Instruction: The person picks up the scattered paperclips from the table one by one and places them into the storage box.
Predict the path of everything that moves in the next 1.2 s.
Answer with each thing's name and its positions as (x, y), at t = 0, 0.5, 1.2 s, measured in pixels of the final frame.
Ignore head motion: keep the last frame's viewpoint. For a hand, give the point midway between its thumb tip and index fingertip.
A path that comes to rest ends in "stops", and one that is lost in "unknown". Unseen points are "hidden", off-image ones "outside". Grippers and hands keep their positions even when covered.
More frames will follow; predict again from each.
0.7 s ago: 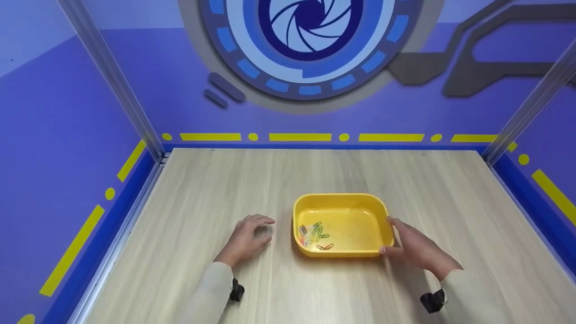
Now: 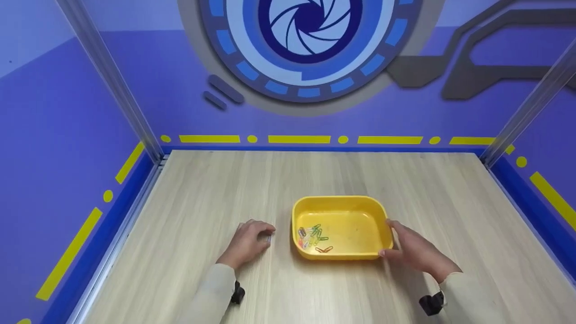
small pale paperclip: (269, 237) (273, 235) (292, 218)
left hand: (276, 239) (277, 238) (298, 219)

